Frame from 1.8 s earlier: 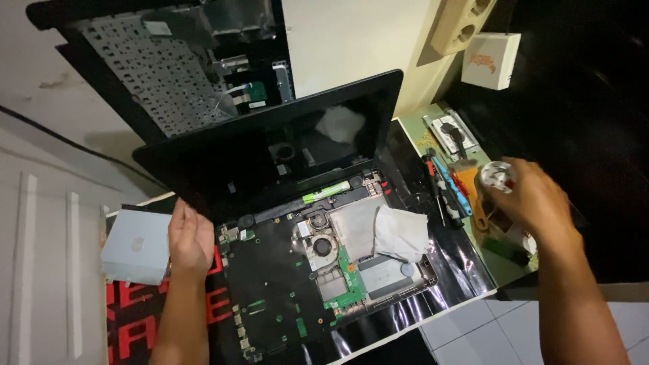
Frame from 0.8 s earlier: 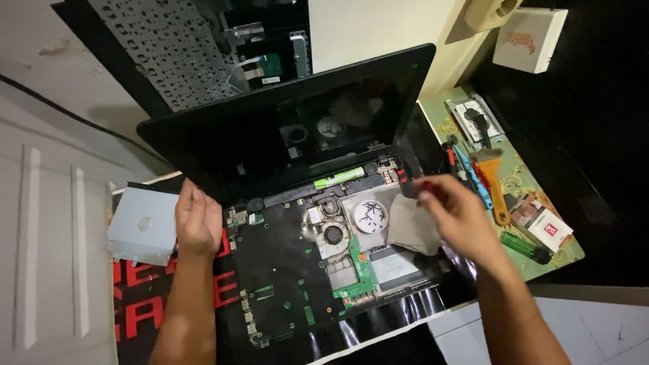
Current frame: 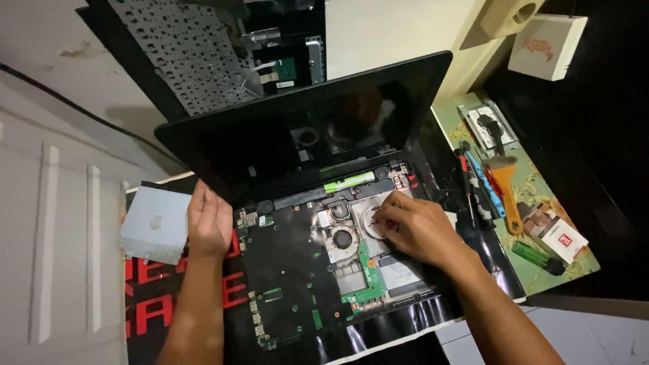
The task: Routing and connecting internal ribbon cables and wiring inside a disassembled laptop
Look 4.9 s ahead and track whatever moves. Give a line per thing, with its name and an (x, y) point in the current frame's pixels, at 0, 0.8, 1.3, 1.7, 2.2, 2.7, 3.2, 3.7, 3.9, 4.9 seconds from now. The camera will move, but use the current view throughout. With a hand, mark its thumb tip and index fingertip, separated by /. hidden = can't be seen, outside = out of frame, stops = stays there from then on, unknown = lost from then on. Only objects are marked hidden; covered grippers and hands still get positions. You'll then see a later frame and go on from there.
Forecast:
small red-handled screwdriver: hidden (401, 223) hidden hidden hidden hidden hidden hidden hidden (427, 165)
right hand: (380, 229)/(377, 220) (383, 229)/(382, 222) (432, 188)/(430, 180) (408, 187)/(404, 179) (396, 186)/(393, 179) (395, 188)/(392, 177) (398, 187)/(394, 178) (396, 187)/(395, 179) (397, 186)/(395, 178) (411, 175)/(412, 160)

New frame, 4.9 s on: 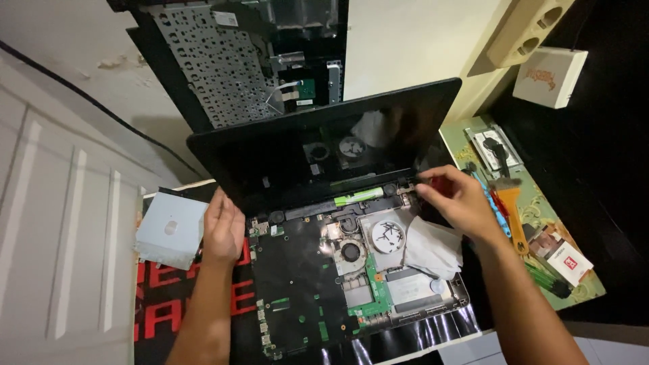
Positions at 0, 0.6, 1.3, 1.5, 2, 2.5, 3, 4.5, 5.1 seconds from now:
small red-handled screwdriver: (436, 182) (455, 170) (443, 171) (441, 172) (440, 172) (439, 172) (440, 172) (438, 171) (428, 175)
right hand: (420, 191)/(421, 177) (448, 167)/(462, 150) (434, 172)/(444, 161) (431, 173)/(442, 161) (431, 172)/(441, 161) (428, 174)/(438, 162) (428, 174)/(438, 162) (430, 174)/(440, 159) (417, 179)/(424, 160)

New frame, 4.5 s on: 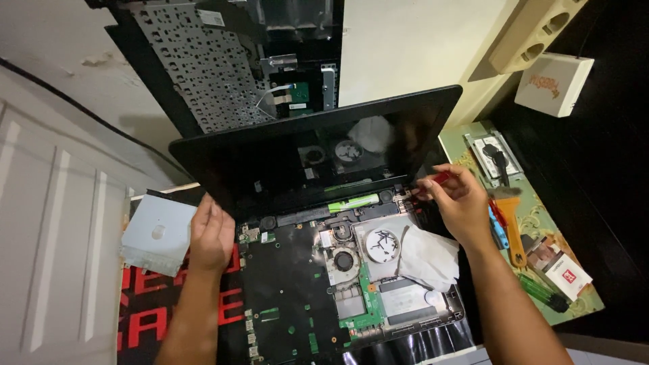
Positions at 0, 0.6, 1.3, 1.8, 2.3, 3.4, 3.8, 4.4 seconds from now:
small red-handled screwdriver: (435, 180) (424, 185) (412, 180) (416, 181) (419, 183) (415, 183) stops
right hand: (427, 183)/(437, 168) (413, 188)/(420, 169) (411, 185)/(409, 167) (415, 184)/(415, 166) (418, 187)/(417, 171) (418, 186)/(416, 172) (416, 188)/(415, 171) (414, 193)/(413, 174)

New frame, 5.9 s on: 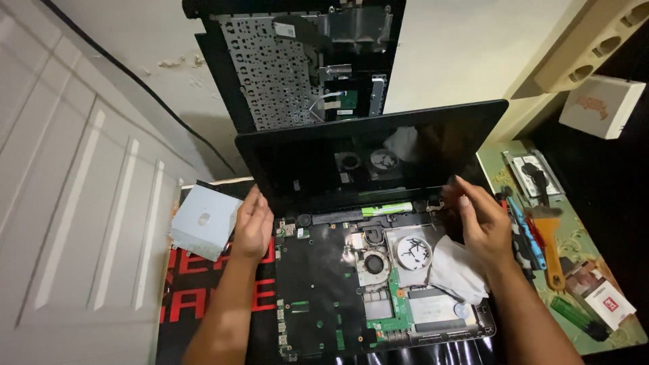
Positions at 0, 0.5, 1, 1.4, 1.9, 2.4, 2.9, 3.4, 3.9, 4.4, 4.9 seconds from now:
right hand: (458, 195)/(452, 178) (454, 198)/(449, 179) (445, 199)/(447, 182) (445, 198)/(448, 182) (452, 196)/(449, 178) (447, 197)/(447, 181) (442, 197)/(445, 179) (441, 199)/(441, 177) (440, 195)/(441, 181) (443, 196)/(445, 180) (443, 200)/(442, 180)

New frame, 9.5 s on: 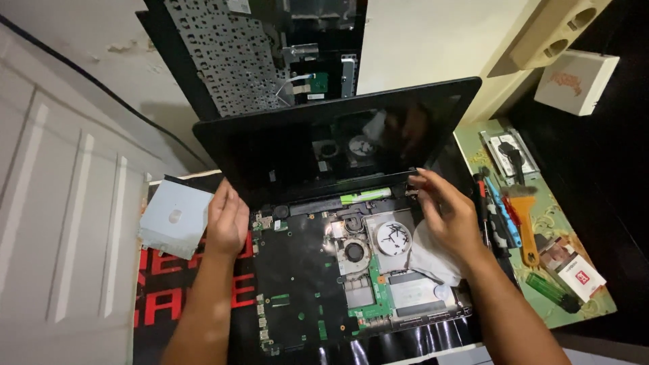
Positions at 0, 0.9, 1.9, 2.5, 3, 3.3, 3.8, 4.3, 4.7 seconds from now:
small red-handled screwdriver: (418, 182) (423, 180) (404, 214) (404, 213) (407, 236) (408, 238) (406, 237) (413, 238) (428, 210)
left hand: (231, 201)/(233, 182) (232, 194)/(234, 171) (227, 199)/(228, 180) (229, 197)/(230, 176) (230, 198)/(231, 178) (231, 195)/(231, 172) (231, 195)/(233, 174) (230, 189)/(232, 165) (229, 196)/(230, 177)
right hand: (417, 194)/(416, 171) (423, 186)/(420, 168) (401, 221)/(399, 197) (398, 220)/(393, 198) (398, 246)/(395, 240) (395, 248)/(392, 242) (396, 246)/(396, 242) (398, 246)/(401, 243) (406, 213)/(406, 211)

